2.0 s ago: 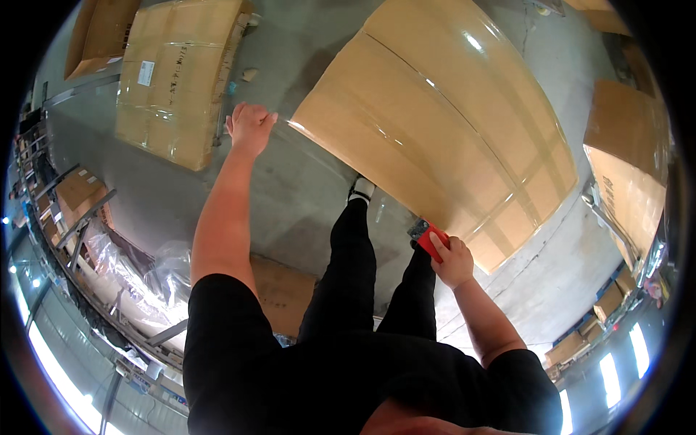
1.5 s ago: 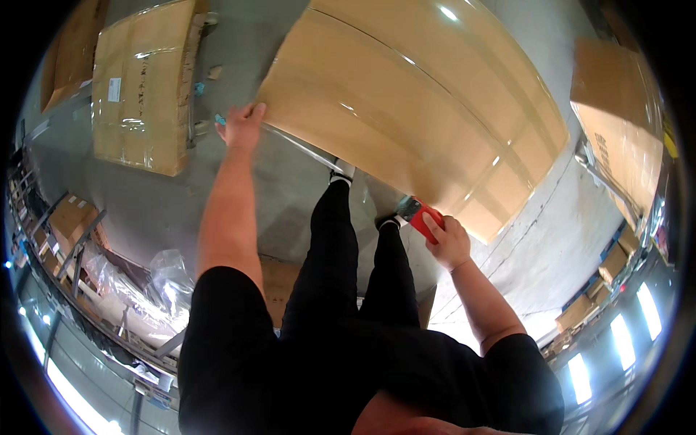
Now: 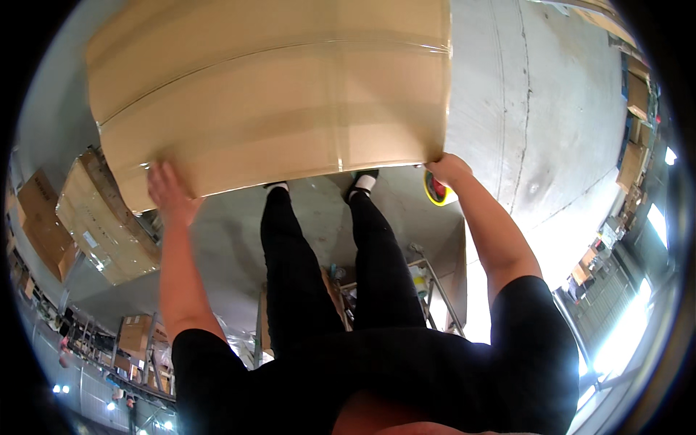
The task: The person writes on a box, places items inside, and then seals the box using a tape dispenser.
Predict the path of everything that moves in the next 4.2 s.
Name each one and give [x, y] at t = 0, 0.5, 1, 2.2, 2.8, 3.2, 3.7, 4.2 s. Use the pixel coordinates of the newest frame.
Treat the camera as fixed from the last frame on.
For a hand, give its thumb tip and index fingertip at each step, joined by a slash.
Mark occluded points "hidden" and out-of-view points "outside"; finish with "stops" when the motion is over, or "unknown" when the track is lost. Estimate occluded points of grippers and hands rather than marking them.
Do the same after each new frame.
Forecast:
large taped cardboard box: [277, 87] [292, 64] [412, 67] [353, 83] [385, 74] stops
red tape dispenser with yellow roll: [438, 185] [460, 166] [475, 210] [448, 221] [384, 247] [384, 246] [371, 232] [366, 207]
left hand: [197, 191]/[164, 162] [179, 200]/[161, 194] [421, 181]/[407, 188] [176, 90]/[162, 89] [364, 203]/[368, 213] [185, 95]/[181, 107] [189, 76]/[178, 73] [221, 31]/[219, 30]
right hand: [427, 165]/[435, 167] [457, 150]/[462, 152] [490, 216]/[474, 182] [450, 222]/[451, 209] [386, 273]/[400, 239] [386, 268]/[387, 244] [376, 253]/[377, 227] [370, 234]/[370, 206]

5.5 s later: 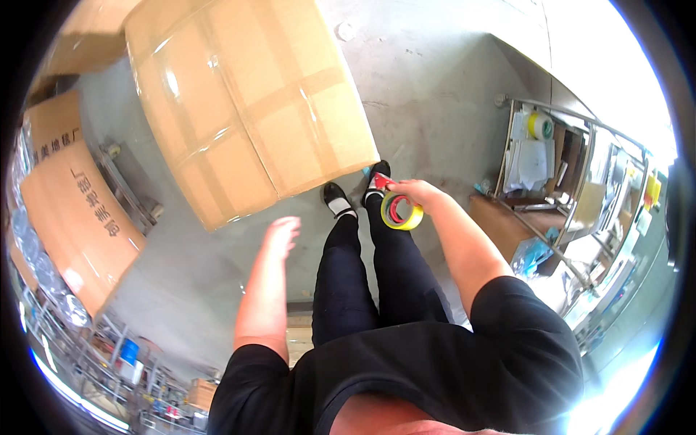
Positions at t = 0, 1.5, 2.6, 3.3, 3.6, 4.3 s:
large taped cardboard box: [245, 103] [278, 57] [287, 35] [350, 99] [377, 214] [371, 188]
red tape dispenser with yellow roll: [398, 204] [375, 122] [295, 169] [242, 215] [273, 246] [213, 165]
left hand: [296, 220]/[296, 219] [329, 118]/[343, 90] outside [258, 141]/[248, 148] [308, 267]/[314, 259] [300, 228]/[323, 237]
right hand: [391, 190]/[395, 191] [381, 117]/[390, 104] [298, 179]/[312, 173] [239, 223]/[264, 216] [268, 253]/[284, 252] [204, 167]/[225, 179]

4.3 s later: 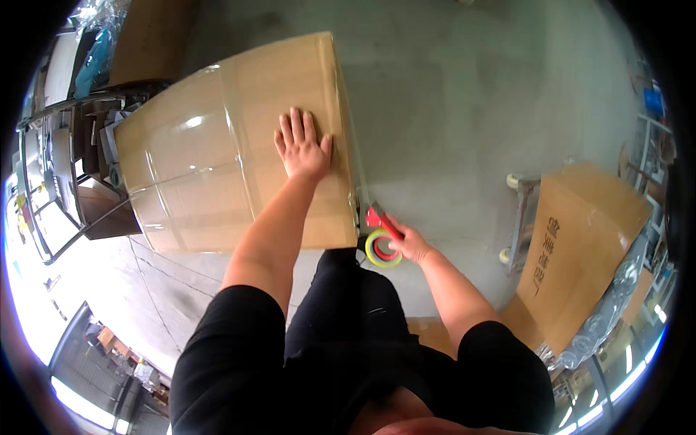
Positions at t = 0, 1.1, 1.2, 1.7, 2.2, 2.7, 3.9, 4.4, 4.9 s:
large taped cardboard box: [245, 152] [205, 150] [205, 150] [205, 150] [205, 150] [215, 113] [143, 129] [144, 46] [134, 5]
red tape dispenser with yellow roll: [383, 239] [325, 198] [309, 206] [174, 260] [219, 280] [369, 238] [173, 166] [275, 183] [116, 106]
left hand: [328, 137]/[306, 114] [222, 199]/[223, 173] [222, 200]/[223, 173] [232, 198]/[232, 168] [190, 222]/[181, 200] [171, 235]/[164, 218] [144, 237]/[163, 232] [78, 151]/[90, 114] [83, 65]/[98, 38]
right hand: [390, 245]/[386, 214] [323, 208]/[344, 192] [309, 216]/[331, 198] [177, 265]/[182, 246] [219, 276]/[219, 273] [363, 260]/[362, 229] [168, 198]/[167, 168] [233, 213]/[288, 162] [94, 40]/outside

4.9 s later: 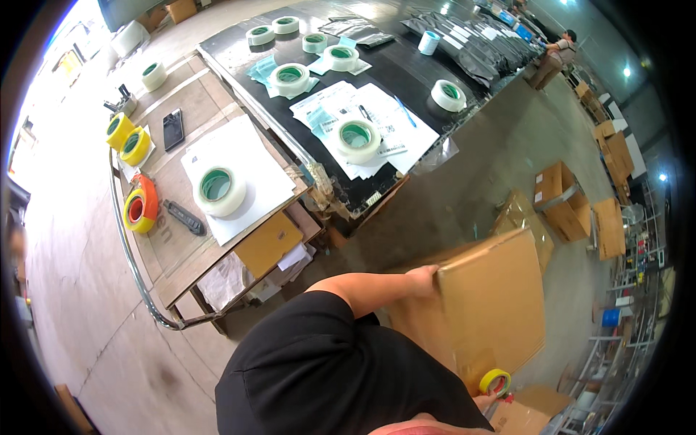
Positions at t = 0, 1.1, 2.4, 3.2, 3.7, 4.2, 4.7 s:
large taped cardboard box: [478, 310] [481, 235] stops
red tape dispenser with yellow roll: [497, 384] [421, 94] [414, 86] stops
black marker: [367, 115] [367, 115] [442, 150] [524, 278] [513, 244] [412, 159] [397, 158]
black marker cap: [362, 109] [362, 109] [415, 149] [416, 195] [383, 173] [358, 176] [363, 175]
left hand: [436, 295]/[435, 269] [368, 195]/[373, 183] [419, 169]/[411, 175] [418, 202]/[410, 205] [385, 179]/[381, 170] [360, 178]/[355, 171] [360, 182]/[360, 171]
right hand: [504, 363]/[507, 355] [428, 86]/[431, 78] [431, 160]/[432, 161] [524, 280]/[522, 274] [512, 242]/[509, 238] [408, 163]/[407, 145] [392, 164]/[389, 147]

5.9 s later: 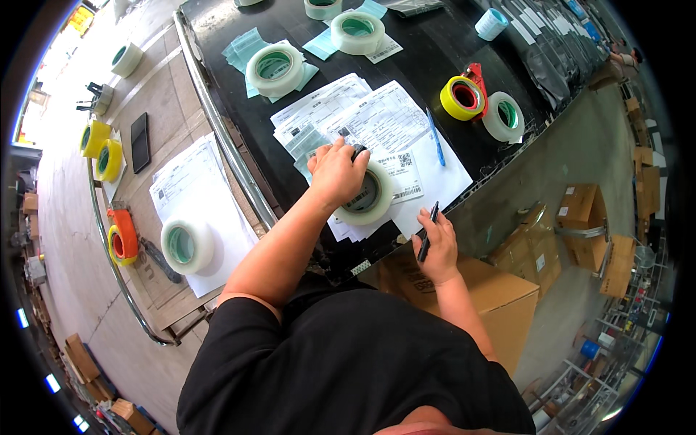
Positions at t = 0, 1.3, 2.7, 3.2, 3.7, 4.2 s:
large taped cardboard box: [484, 304] [474, 349] [482, 284] stops
black marker: [428, 232] hidden [462, 344] [444, 344] [452, 343] [455, 342]
black marker cap: [358, 151] [469, 327] [436, 289] stops
left hand: [366, 157]/[351, 156] [462, 335]/[462, 323] [436, 295]/[431, 283] stops
right hand: [418, 237]/[423, 216] [452, 402]/[455, 410] [457, 338]/[458, 334] [438, 338]/[440, 338] [447, 337]/[448, 338] [450, 336]/[452, 336]

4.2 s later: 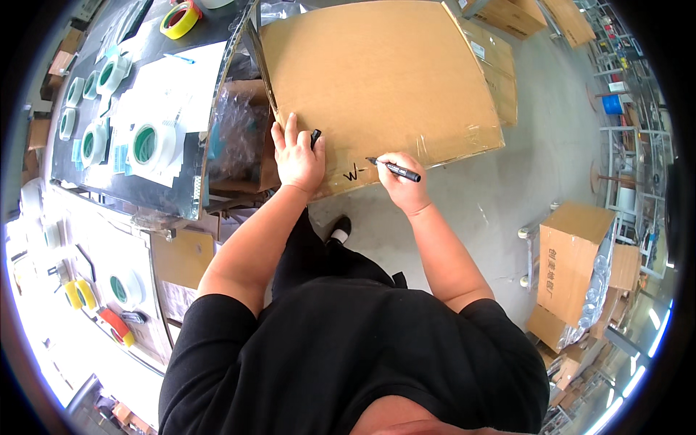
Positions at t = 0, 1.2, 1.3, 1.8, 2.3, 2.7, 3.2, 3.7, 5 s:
black marker: [395, 169] [402, 173] [405, 172] [408, 168] [414, 166] [413, 162] [421, 162] [421, 162] [432, 164]
right hand: [380, 167]/[382, 164] [385, 169]/[389, 169] [387, 169]/[390, 168] [394, 166]/[397, 164] [397, 163]/[401, 162] [398, 162]/[401, 160] [406, 160]/[409, 158] [407, 159]/[410, 157] [415, 160]/[418, 160]

